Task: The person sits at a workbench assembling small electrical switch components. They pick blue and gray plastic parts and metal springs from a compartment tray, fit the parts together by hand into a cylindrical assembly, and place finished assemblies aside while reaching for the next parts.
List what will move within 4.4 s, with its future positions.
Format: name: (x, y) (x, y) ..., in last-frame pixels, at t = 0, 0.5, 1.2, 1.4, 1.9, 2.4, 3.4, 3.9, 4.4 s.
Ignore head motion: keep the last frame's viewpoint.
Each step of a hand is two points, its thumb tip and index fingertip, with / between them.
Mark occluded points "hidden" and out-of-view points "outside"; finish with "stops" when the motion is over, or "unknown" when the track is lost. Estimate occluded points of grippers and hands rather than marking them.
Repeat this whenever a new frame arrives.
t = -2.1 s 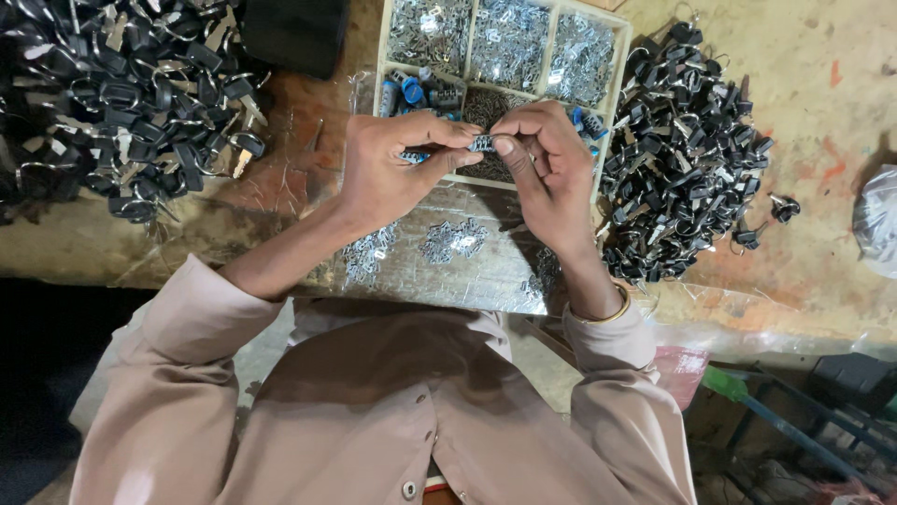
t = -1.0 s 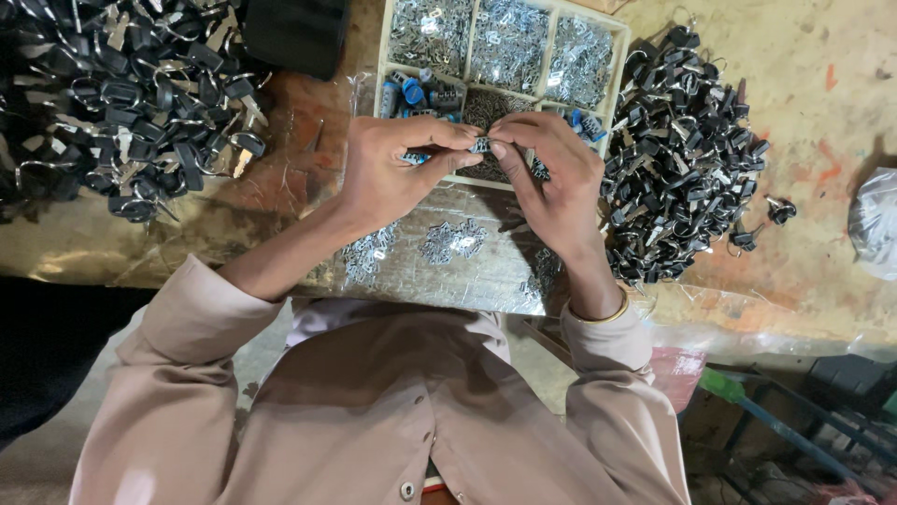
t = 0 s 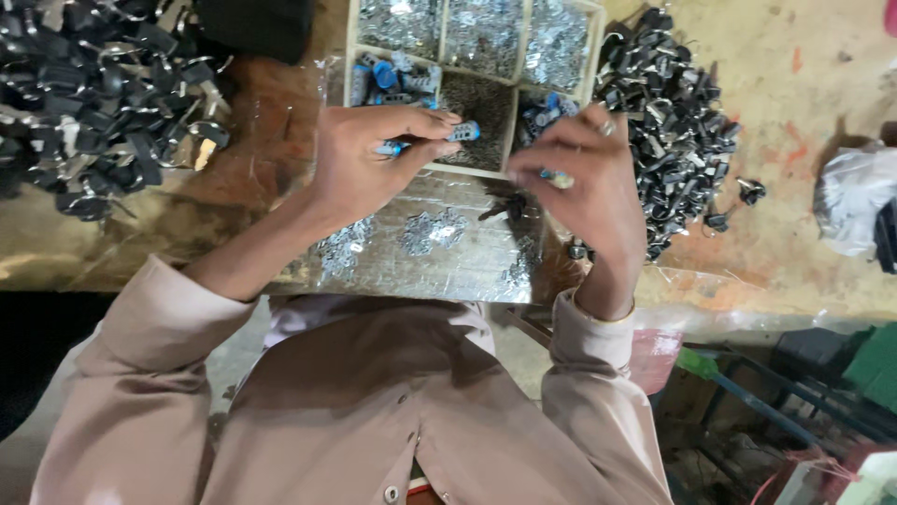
gray lock cylinder with blue cap: (462, 132) (441, 150) (403, 302) (411, 296) (417, 289) stops
left hand: (448, 143)/(442, 131) (426, 164)/(415, 150) (393, 311)/(391, 294) (402, 308)/(398, 290) (407, 301)/(405, 284) (408, 304)/(407, 291) (410, 302)/(405, 284) stops
right hand: (513, 179)/(516, 163) (488, 249)/(504, 226) (452, 308)/(466, 282) (453, 314)/(454, 310) (432, 297)/(448, 280) (440, 307)/(445, 291) (449, 313)/(448, 305) (432, 302)/(444, 290) (449, 307)/(450, 300)

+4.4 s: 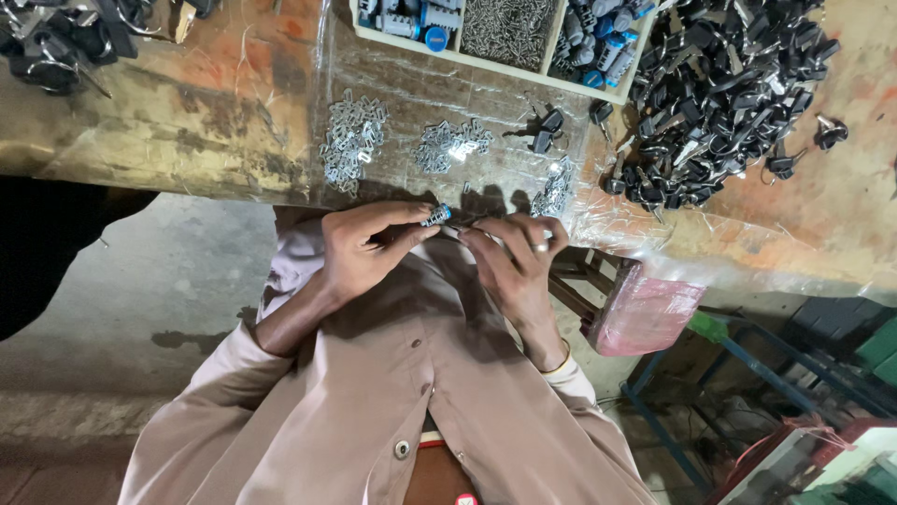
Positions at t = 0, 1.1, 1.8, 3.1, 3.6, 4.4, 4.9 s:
left hand: (427, 229)/(422, 208) (421, 226)/(416, 209) (416, 223)/(418, 208) (418, 219)/(414, 198) (407, 225)/(415, 203) (425, 228)/(419, 210) (423, 228)/(415, 208)
right hand: (466, 239)/(468, 231) (460, 234)/(476, 208) (440, 225)/(457, 214) (462, 209)/(463, 196) (433, 223)/(450, 199) (509, 217)/(524, 202) (476, 241)/(498, 213)

